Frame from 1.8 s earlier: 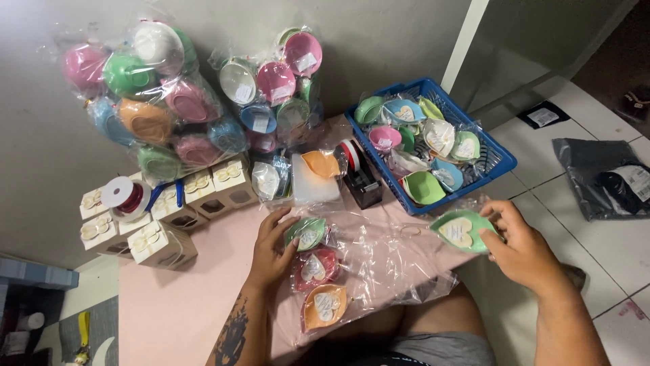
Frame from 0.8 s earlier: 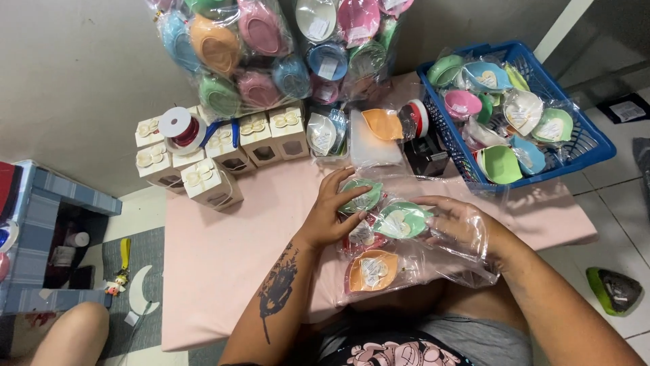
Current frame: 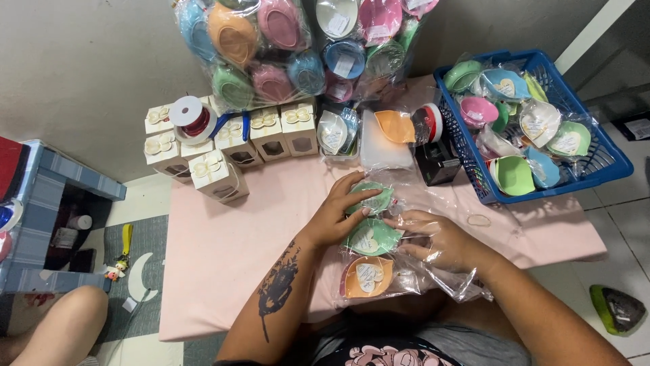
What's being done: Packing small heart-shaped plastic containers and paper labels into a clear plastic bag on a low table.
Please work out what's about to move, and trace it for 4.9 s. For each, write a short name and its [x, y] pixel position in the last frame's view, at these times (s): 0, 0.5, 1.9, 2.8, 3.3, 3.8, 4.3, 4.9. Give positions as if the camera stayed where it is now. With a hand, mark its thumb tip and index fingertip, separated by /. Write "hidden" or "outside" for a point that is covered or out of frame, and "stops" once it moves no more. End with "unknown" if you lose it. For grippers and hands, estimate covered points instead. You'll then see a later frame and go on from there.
green leaf-shaped dish with heart label: [570, 139] [570, 139] [566, 139] [562, 219] [605, 285] [470, 249] [443, 253] [439, 269]
clear plastic bag: [411, 242] [427, 249] [428, 256] [428, 256] [428, 248] [424, 244] [422, 241] [429, 242]
left hand: [369, 212]/[378, 194] [362, 208]/[373, 195] [355, 199]/[363, 195] [364, 211]/[374, 200] [378, 273]/[377, 239] [367, 285]/[373, 249] [384, 292]/[377, 263] [392, 292]/[389, 256]
right hand: [402, 249]/[390, 222] [488, 256]/[468, 245] [565, 143]/[601, 128] [598, 230]/[594, 208] [645, 300]/[631, 287] [499, 263]/[485, 249] [466, 278]/[453, 257] [471, 289]/[454, 270]

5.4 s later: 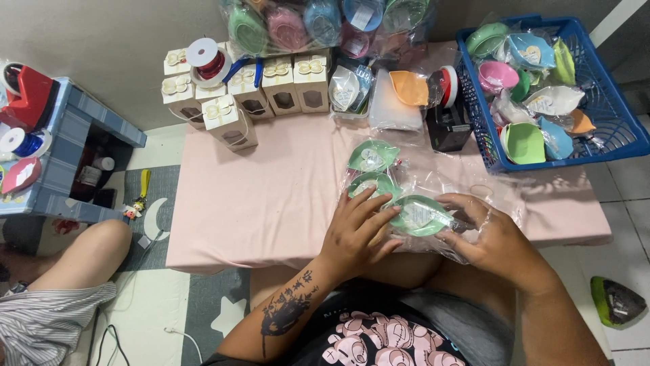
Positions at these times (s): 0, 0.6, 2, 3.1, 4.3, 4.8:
green leaf-shaped dish with heart label: [418, 216] [402, 215] [360, 222] [377, 225] stops
clear plastic bag: [429, 203] [423, 207] [412, 212] [425, 213] [419, 215] [411, 222]
left hand: [403, 239]/[397, 210] [413, 227]/[417, 212] [376, 241]/[378, 239] [386, 210]/[382, 172] [412, 198]/[386, 156] [403, 198]/[387, 152]
right hand: [443, 236]/[437, 201] [422, 227]/[406, 209] [384, 229]/[387, 209] [399, 208]/[388, 177] [498, 216]/[476, 213] [566, 139]/[569, 126]

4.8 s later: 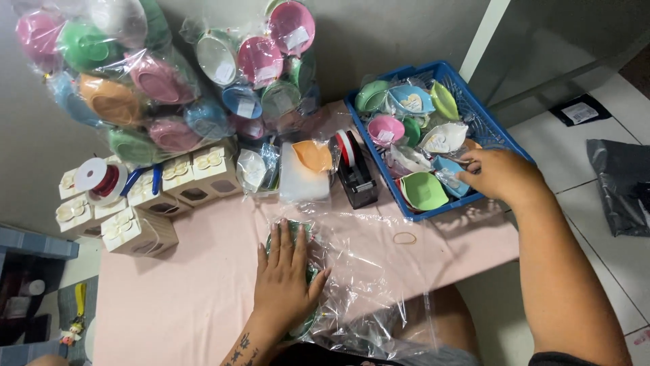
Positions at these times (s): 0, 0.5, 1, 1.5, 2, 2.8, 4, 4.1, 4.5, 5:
blue leaf-shaped dish with heart label: [410, 101] [410, 101] [407, 100] [430, 146] [443, 278] [341, 255] [344, 264] [344, 262] [327, 262] [303, 248]
clear plastic bag: [350, 283] [351, 278] [350, 275] [354, 284] [357, 275] [362, 270] [353, 273] [354, 273] [350, 273] [348, 273]
left hand: [327, 269]/[300, 226] [327, 271]/[301, 226] [328, 272]/[300, 226] [328, 269]/[301, 227] [324, 269]/[299, 228] [304, 267]/[298, 235] [306, 274]/[302, 236] [309, 280]/[302, 238] [330, 285]/[328, 283] [328, 284]/[324, 282]
right hand: [459, 176]/[461, 160] [468, 124]/[461, 110] [424, 109]/[431, 97] [464, 143]/[462, 136] [478, 286]/[462, 259] [360, 291]/[361, 264] [361, 284]/[353, 265] [362, 283]/[357, 266] [342, 277]/[335, 263] [329, 261]/[323, 238]

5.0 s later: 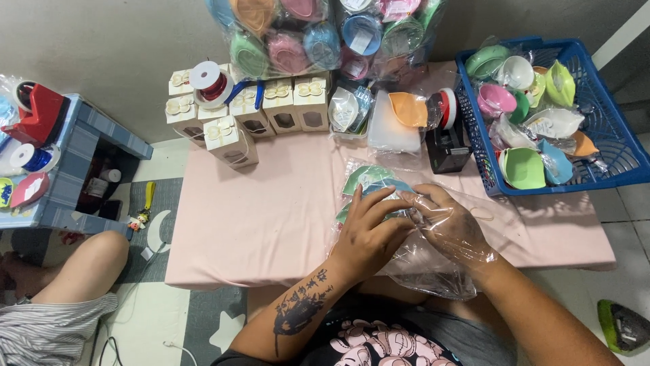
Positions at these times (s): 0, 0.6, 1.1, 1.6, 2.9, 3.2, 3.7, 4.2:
blue leaf-shaped dish with heart label: [388, 191] [380, 189] [371, 181] stops
orange leaf-shaped dish with heart label: [583, 144] [583, 144] [583, 144] [583, 144] hidden [568, 131] [562, 174] [542, 239]
left hand: [414, 227]/[411, 224] [342, 166]/[336, 147] [362, 183]/[362, 159] [356, 181]/[369, 163] [336, 168]/[347, 167] [339, 168]/[349, 166] [342, 173]/[353, 167] [345, 175]/[353, 166]
right hand: [410, 209]/[408, 187] [404, 202]/[399, 189] [397, 197]/[387, 185] [389, 198]/[383, 181] [568, 151]/[563, 151] [590, 134]/[585, 133] [566, 204]/[581, 199] [550, 266]/[558, 265]

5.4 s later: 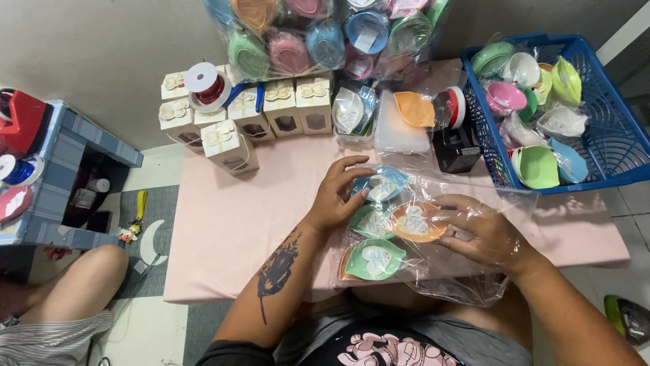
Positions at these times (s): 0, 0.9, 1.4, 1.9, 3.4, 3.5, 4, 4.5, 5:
orange leaf-shaped dish with heart label: [417, 222] [384, 222] [375, 223] [383, 218] stops
white leaf-shaped dish with heart label: [562, 122] [562, 122] [562, 122] [562, 122] [553, 112] [551, 112] [604, 86] [601, 183] [578, 258]
left hand: [366, 192]/[375, 173] [369, 195]/[378, 178] [372, 199]/[383, 181] [348, 177]/[362, 174] [345, 172]/[353, 173] [344, 171]/[353, 172] [348, 173]/[357, 171] [353, 185]/[360, 172] [369, 209]/[377, 184]
right hand: [435, 242]/[428, 220] [404, 236]/[399, 224] [398, 231]/[381, 222] [499, 243]/[460, 215] [581, 122]/[572, 106] [580, 123]/[571, 106] [613, 115]/[635, 58] [603, 210]/[614, 192] [586, 280]/[592, 268]

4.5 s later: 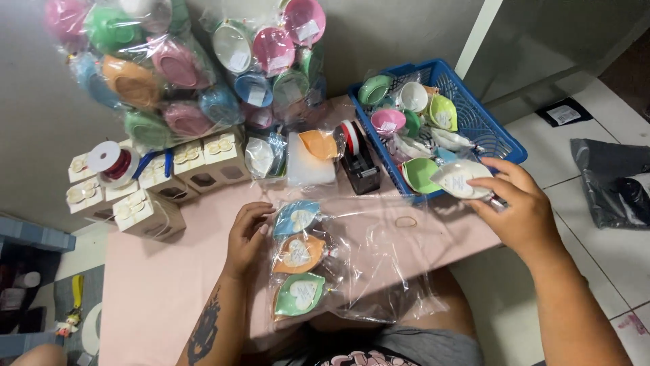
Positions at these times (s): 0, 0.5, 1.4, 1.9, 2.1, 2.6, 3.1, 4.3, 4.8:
white leaf-shaped dish with heart label: [463, 179] [454, 248] [398, 239] [355, 235] [366, 232] [363, 227] [355, 232] [351, 263] [340, 269]
clear plastic bag: [352, 259] [354, 250] [365, 249] stops
left hand: [266, 225]/[274, 211] [281, 245]/[285, 220] [289, 252]/[295, 224] [290, 253]/[297, 222] [290, 255]/[297, 222] [288, 248]/[297, 222] [289, 250]/[298, 221] [317, 288]/[305, 263] [326, 272]/[325, 273]
right hand: [472, 201]/[472, 184] [466, 265]/[462, 254] [413, 256]/[404, 232] [373, 252]/[370, 212] [381, 253]/[379, 213] [379, 247]/[379, 215] [373, 252]/[375, 219] [373, 283]/[366, 252] [356, 284]/[352, 251]

